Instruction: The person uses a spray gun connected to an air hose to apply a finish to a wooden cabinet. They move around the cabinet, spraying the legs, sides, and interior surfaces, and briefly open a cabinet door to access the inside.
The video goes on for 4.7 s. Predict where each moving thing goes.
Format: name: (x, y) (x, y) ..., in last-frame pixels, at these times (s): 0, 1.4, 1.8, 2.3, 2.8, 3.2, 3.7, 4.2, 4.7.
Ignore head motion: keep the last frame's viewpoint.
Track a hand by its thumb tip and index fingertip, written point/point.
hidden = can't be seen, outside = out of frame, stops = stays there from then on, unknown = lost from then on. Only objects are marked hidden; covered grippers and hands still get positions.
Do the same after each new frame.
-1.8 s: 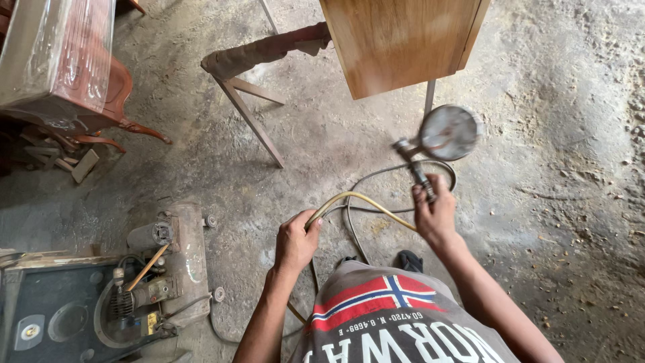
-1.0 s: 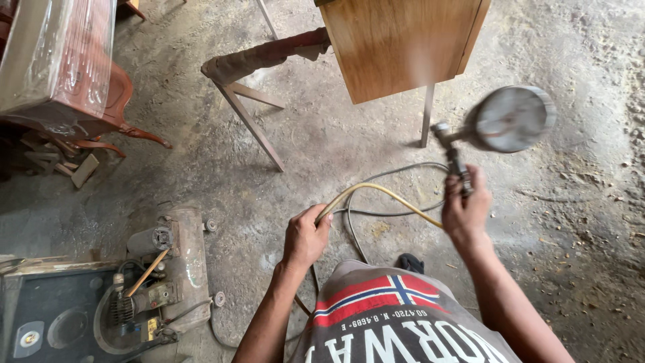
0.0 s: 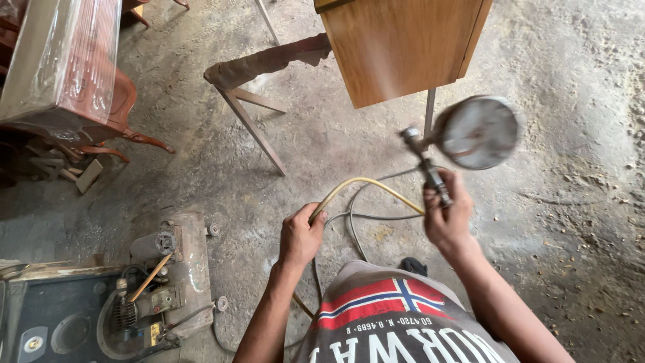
metal spray gun with cup: (453, 144) (466, 158) outside (554, 164) (449, 140) (320, 129) (274, 85) (274, 84) (192, 136)
yellow air hose: (367, 180) (380, 192) (430, 173) (399, 207) (346, 218) (266, 204) (203, 112) (222, 81) (197, 101)
left hand: (324, 212)/(322, 207) (333, 216)/(330, 213) (352, 209)/(350, 203) (351, 221)/(348, 214) (285, 249)/(281, 248) (228, 237)/(226, 234) (168, 114)/(164, 106) (198, 77)/(201, 72) (192, 89)/(198, 88)
right hand: (436, 186)/(436, 176) (455, 201)/(455, 183) outside/(614, 146) (549, 182)/(518, 188) (439, 174)/(424, 171) (303, 161)/(310, 162) (252, 112)/(263, 113) (245, 100)/(264, 101) (173, 137)/(199, 139)

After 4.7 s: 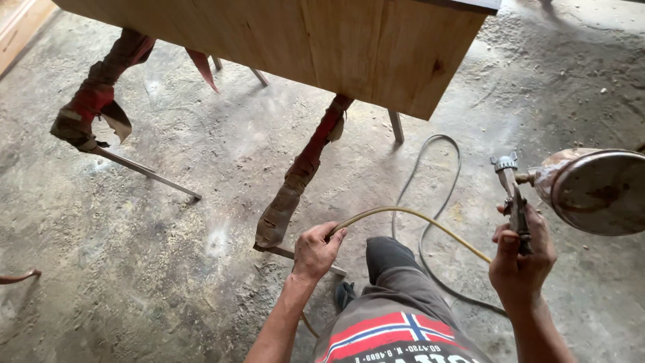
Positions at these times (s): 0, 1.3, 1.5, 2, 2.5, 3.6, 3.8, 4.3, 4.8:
metal spray gun with cup: (549, 190) (574, 163) (504, 179) (491, 168) (470, 166) (425, 155) (410, 150) (451, 104) (392, 127)
yellow air hose: (408, 211) (459, 202) (443, 222) (426, 224) (404, 210) (392, 204) (391, 205) (377, 164) (379, 193)
left hand: (344, 232)/(340, 228) (398, 252)/(392, 242) (400, 255)/(394, 246) (382, 260)/(380, 251) (366, 243)/(361, 233) (364, 232)/(360, 225) (363, 231)/(361, 224) (344, 219)/(342, 214) (353, 226)/(351, 219)
right hand: (513, 227)/(518, 204) (542, 200)/(558, 177) (496, 207)/(511, 192) (485, 200)/(496, 189) (458, 194)/(475, 176) (427, 186)/(441, 171) (420, 183)/(431, 169) (436, 137)/(449, 108) (405, 162)/(416, 149)

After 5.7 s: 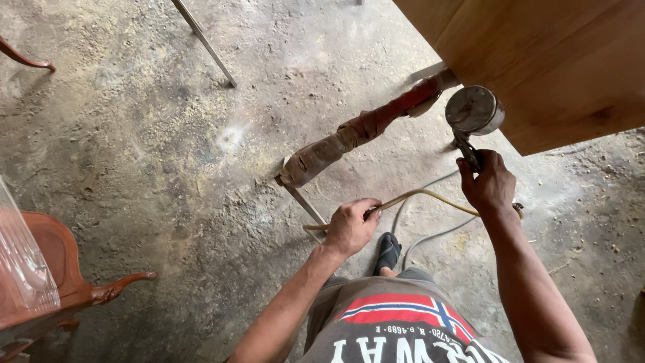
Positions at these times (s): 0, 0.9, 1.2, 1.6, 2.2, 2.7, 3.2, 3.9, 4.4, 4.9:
metal spray gun with cup: (471, 120) (458, 100) (484, 163) (548, 253) (401, 285) (159, 106) (305, 107) (384, 72) (373, 100) (398, 85)
yellow air hose: (419, 191) (394, 183) (369, 216) (356, 275) (256, 283) (31, 145) (176, 100) (276, 35) (296, 98) (313, 40)
left hand: (379, 213)/(379, 205) (342, 210)/(341, 204) (299, 210)/(297, 207) (271, 236)/(269, 232) (186, 233)/(187, 222) outside (113, 78)/(116, 70) (210, 22)/(217, 25) (250, 67)/(257, 68) (242, 25)/(250, 27)
right hand: (462, 162)/(480, 155) (444, 145)/(461, 145) (450, 208)/(459, 197) (500, 308)/(480, 273) (350, 335)/(354, 305) (124, 169)/(146, 155) (260, 135)/(284, 129) (337, 85)/(367, 88) (346, 125)/(360, 128) (357, 101)/(385, 98)

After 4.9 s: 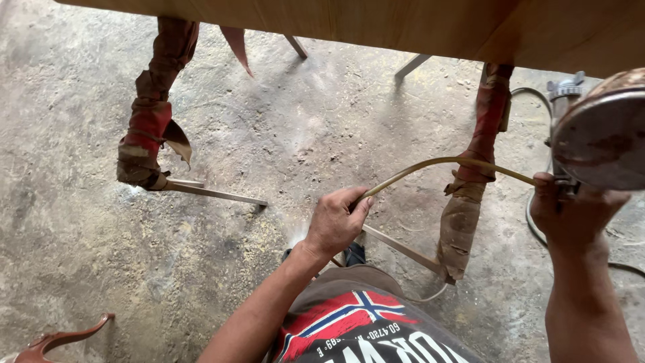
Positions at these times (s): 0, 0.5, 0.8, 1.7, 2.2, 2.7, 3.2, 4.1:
metal spray gun with cup: (587, 139) (469, 127) (549, 117) (504, 96) (426, 113) (485, 78) (393, 106) (366, 97)
yellow air hose: (445, 159) (419, 192) (428, 157) (396, 154) (383, 173) (376, 139) (365, 173) (335, 163)
left hand: (370, 200)/(371, 192) (378, 211)/(376, 201) (366, 196)/(365, 188) (345, 196)/(345, 188) (342, 202)/(341, 192) (324, 191)/(324, 183) (332, 200)/(330, 194) (300, 192)/(299, 181)
right hand: (543, 180)/(572, 157) (472, 169)/(488, 158) (518, 155)/(541, 134) (473, 138)/(490, 122) (428, 151)/(446, 136) (454, 126)/(475, 104) (401, 142)/(416, 129) (373, 135)/(387, 121)

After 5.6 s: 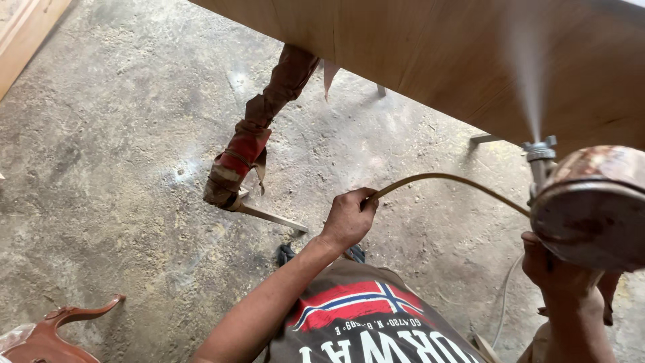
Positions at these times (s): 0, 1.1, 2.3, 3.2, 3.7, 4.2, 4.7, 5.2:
metal spray gun with cup: (574, 207) (505, 164) (404, 133) (373, 110) (378, 89) (281, 81) (372, 162) (382, 168)
yellow air hose: (441, 175) (413, 164) (375, 168) (347, 159) (305, 141) (173, 98) (260, 134) (302, 175)
left hand: (376, 200)/(379, 196) (367, 194)/(368, 189) (349, 193)/(350, 193) (321, 191)/(322, 187) (271, 171)/(278, 169) (107, 95)/(114, 86) (207, 145)/(217, 138) (261, 164)/(268, 160)
right hand: (525, 234)/(558, 217) (478, 194)/(501, 181) (408, 166)/(422, 152) (378, 147)/(392, 132) (358, 128)/(375, 113) (236, 137)/(275, 122) (321, 191)/(347, 187) (351, 195)/(366, 201)

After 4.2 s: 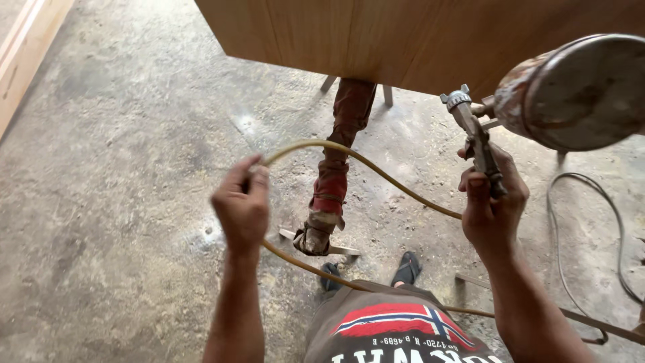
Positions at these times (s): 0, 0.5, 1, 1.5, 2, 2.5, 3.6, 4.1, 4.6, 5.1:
metal spray gun with cup: (514, 111) (612, 164) (498, 170) (556, 146) (420, 133) (511, 75) (440, 63) (360, 88) (369, 56) (329, 72)
yellow air hose: (355, 154) (426, 168) (426, 197) (425, 139) (395, 163) (402, 122) (370, 128) (354, 156) (300, 128) (302, 138)
left hand: (259, 169)/(261, 158) (354, 193)/(356, 184) (398, 197)/(395, 192) (372, 177)/(369, 175) (376, 182)/(370, 179) (360, 175)/(357, 169) (348, 180)/(345, 175) (335, 184)/(335, 184) (273, 175)/(277, 166) (280, 167)/(282, 158)
right hand: (477, 175)/(475, 152) (549, 206)/(561, 195) (476, 203)/(487, 205) (499, 184)/(519, 165) (431, 166)/(440, 152) (475, 124)/(493, 101) (428, 106)/(438, 84) (379, 123)/(387, 114) (364, 98)/(378, 90) (339, 112)/(348, 99)

